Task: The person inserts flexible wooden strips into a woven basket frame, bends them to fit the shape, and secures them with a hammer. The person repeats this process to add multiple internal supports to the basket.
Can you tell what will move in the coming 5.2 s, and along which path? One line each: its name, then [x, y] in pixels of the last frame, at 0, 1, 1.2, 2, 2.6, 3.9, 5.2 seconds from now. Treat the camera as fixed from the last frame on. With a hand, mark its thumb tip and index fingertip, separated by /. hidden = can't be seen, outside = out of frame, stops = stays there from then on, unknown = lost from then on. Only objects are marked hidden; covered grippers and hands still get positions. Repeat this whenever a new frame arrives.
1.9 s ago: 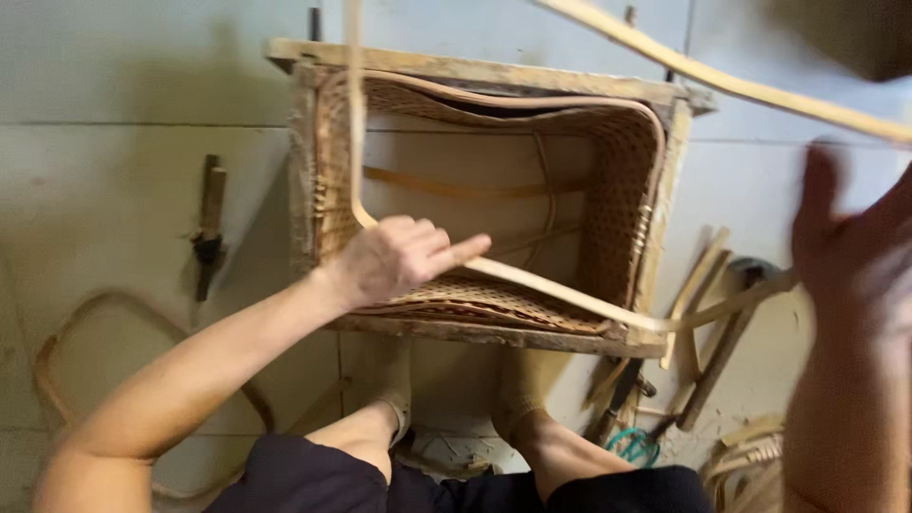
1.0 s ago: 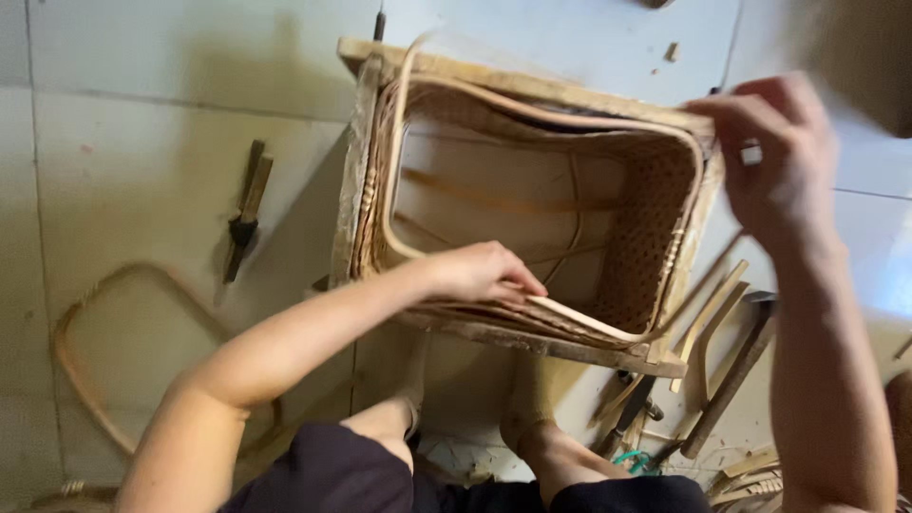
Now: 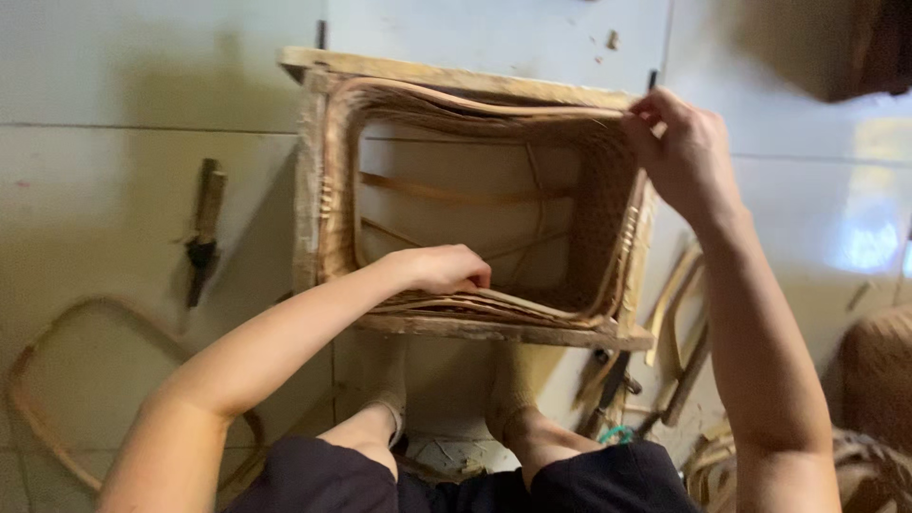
woven basket in wooden frame: [477, 202] [477, 202] [477, 202] [477, 202] [477, 202] [477, 202] [471, 164]
long bent bamboo strip: [484, 295] [469, 277] [468, 276] [458, 276] [449, 266] [454, 261] hidden
left hand: [475, 293]/[476, 290] [444, 129]/[445, 124] [459, 124]/[442, 135] [374, 251]/[372, 246] [362, 268]/[356, 264] [328, 145]/[339, 141] [283, 194]/[279, 172]
right hand: [623, 115]/[632, 113] [588, 211]/[595, 163] [573, 212]/[584, 172] [501, 275]/[485, 273] [497, 263]/[486, 256] [592, 211]/[572, 208] [629, 233]/[645, 203]

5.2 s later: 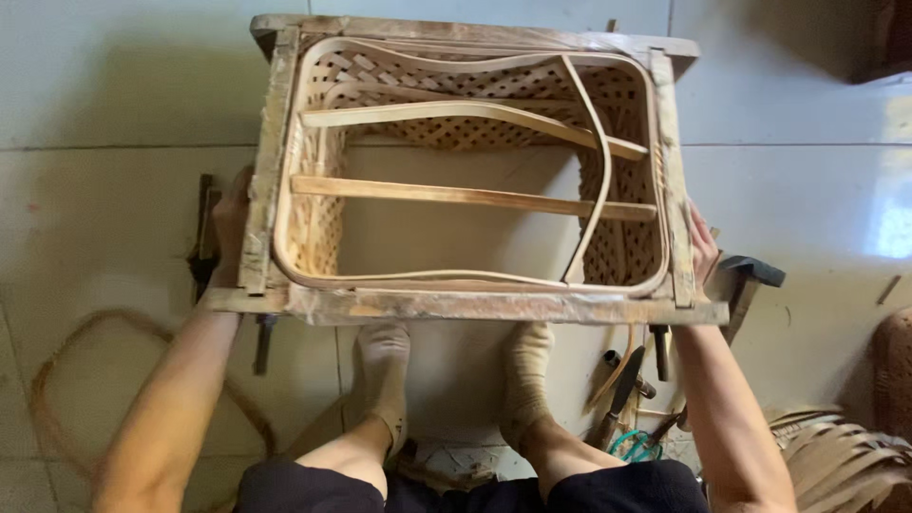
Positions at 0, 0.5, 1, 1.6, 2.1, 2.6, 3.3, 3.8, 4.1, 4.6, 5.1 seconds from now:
woven basket in wooden frame: [470, 168] [483, 204] stops
knife with wooden handle: [621, 392] [621, 392] [621, 392] [621, 392] [621, 392] [621, 392] [621, 392] [635, 396] [701, 374] [635, 366] [594, 372]
left hand: [286, 203]/[281, 181] [284, 183]/[276, 162] [467, 363]/[477, 304] [465, 351]/[478, 308] [477, 351]/[486, 309] [475, 310]/[489, 277] [481, 318]/[486, 299] [475, 321]/[477, 301] [478, 320]/[482, 302] stops
right hand: [643, 235]/[659, 203] [657, 229]/[659, 209] [508, 355]/[500, 301] [513, 351]/[500, 297] [691, 269]/[686, 257] [651, 317]/[646, 304] [664, 332]/[670, 328] [643, 360]/[651, 359] [654, 360]/[666, 328] [525, 333]/[519, 308] [516, 347]/[512, 300]

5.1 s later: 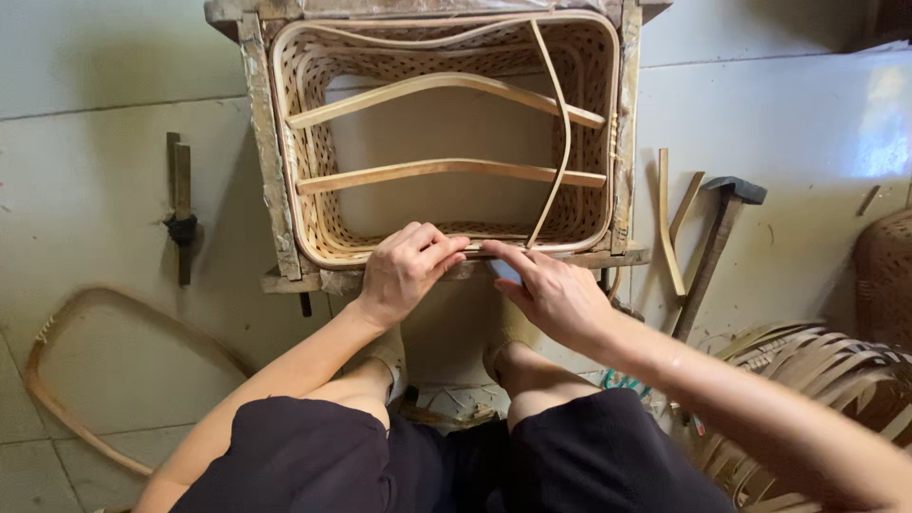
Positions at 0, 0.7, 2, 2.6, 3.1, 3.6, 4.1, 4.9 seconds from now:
knife with wooden handle: [570, 292] [579, 339] hidden [663, 332] stops
short pale bamboo strip: [664, 222] [664, 222] [664, 222] [644, 167] [596, 125] [518, 136] [517, 151] [509, 139]
left hand: [461, 259]/[462, 243] [459, 258]/[463, 246] [462, 288]/[466, 250] [465, 284]/[467, 246] [469, 290]/[463, 256] [465, 289]/[458, 262] [454, 52]/[452, 27] [453, 29]/[442, 19]
right hand: [496, 285]/[488, 239] [490, 294]/[483, 249] [697, 260]/[705, 247] [659, 121]/[669, 116] [623, 18]/[604, 15] [514, 51]/[508, 58] [504, 72]/[507, 77] [493, 80]/[496, 71]

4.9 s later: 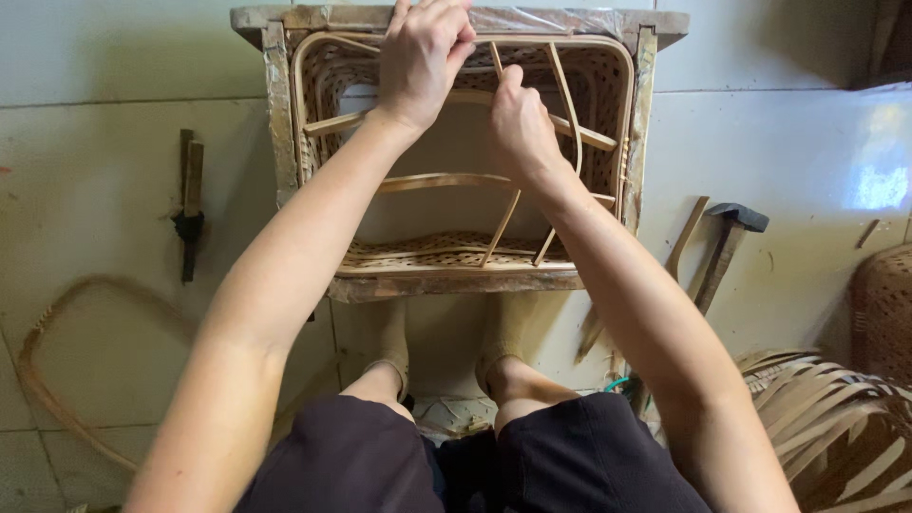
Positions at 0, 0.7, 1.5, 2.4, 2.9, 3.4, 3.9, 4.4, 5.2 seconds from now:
hammer: [718, 264] [718, 264] [724, 255] [717, 283] [760, 247] [713, 278] [703, 280] [417, 284] [777, 157]
left hand: [471, 52]/[460, 42] [417, 203]/[418, 182] [451, 85]/[409, 28] [462, 81]/[418, 34] [452, 77]/[414, 23] [456, 74]/[411, 29] [451, 78]/[416, 34] [463, 73]/[422, 28] [425, 59]/[421, 46]
right hand: [507, 102]/[510, 93] [632, 128]/[621, 126] [680, 222]/[716, 213] [706, 236]/[741, 232] [749, 259]/[771, 246] [686, 268]/[609, 237] [709, 284]/[617, 247] [436, 297]/[399, 236] [735, 202]/[782, 170]

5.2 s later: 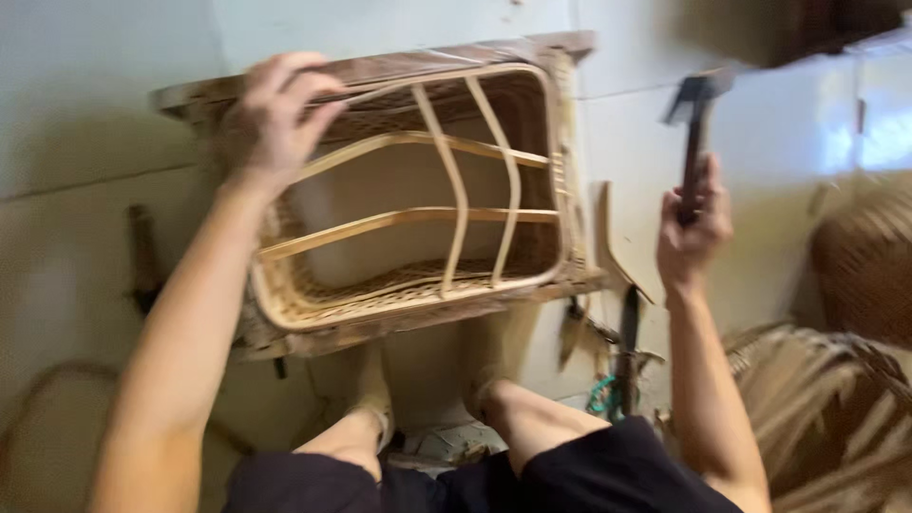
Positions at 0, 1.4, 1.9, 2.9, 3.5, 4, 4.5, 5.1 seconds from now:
hammer: [694, 154] [600, 258] stops
short curved bamboo strip: [607, 245] [381, 210] [400, 203] [390, 216] stops
short bamboo strip: [573, 331] [573, 331] [573, 331] [573, 331] [667, 172] [360, 202] [370, 202] [377, 206]
left hand: [344, 106]/[337, 95] [341, 99]/[332, 88] [336, 98]/[330, 88] [303, 101]/[292, 98] [305, 113]/[295, 109] [311, 110]/[299, 107] [306, 106]/[293, 98] [303, 101]/[294, 103]
right hand: [668, 198]/[703, 164] [368, 92]/[361, 106] [377, 113]/[376, 129] [542, 113]/[529, 117] [671, 174]/[676, 165] [316, 92]/[315, 100] [328, 119]/[334, 125] [341, 133]/[347, 130]

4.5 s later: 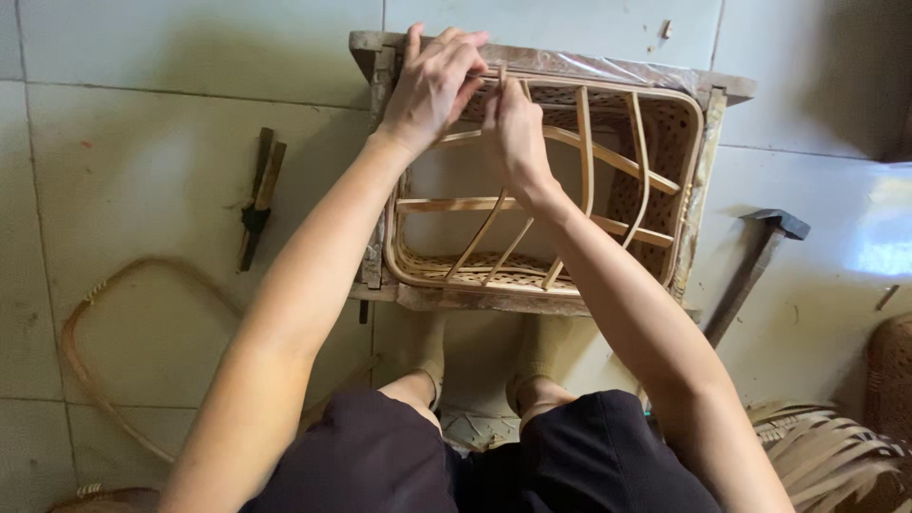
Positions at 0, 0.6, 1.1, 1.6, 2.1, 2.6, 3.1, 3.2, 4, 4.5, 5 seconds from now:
hammer: [744, 278] [744, 278] [744, 278] [750, 276] [662, 99] [447, 124] [600, 105] [608, 108] [723, 294] [608, 374] [529, 361]
left hand: [482, 73]/[478, 62] [480, 68]/[475, 67] [407, 89]/[418, 68] [383, 110]/[362, 100] [390, 134]/[359, 109] [399, 133]/[343, 105] [462, 62]/[471, 68] [466, 64]/[471, 71] [422, 93]/[434, 70] [380, 275]/[371, 248] [378, 275]/[371, 247]
right hand: [496, 91]/[496, 97] [493, 107]/[497, 106] [677, 192]/[654, 144] [729, 289]/[752, 294] [677, 176]/[664, 145] [520, 168]/[510, 117] [624, 182]/[631, 128] [635, 189]/[645, 132] [704, 348]/[738, 318] [627, 416]/[637, 387] [581, 390]/[567, 359]

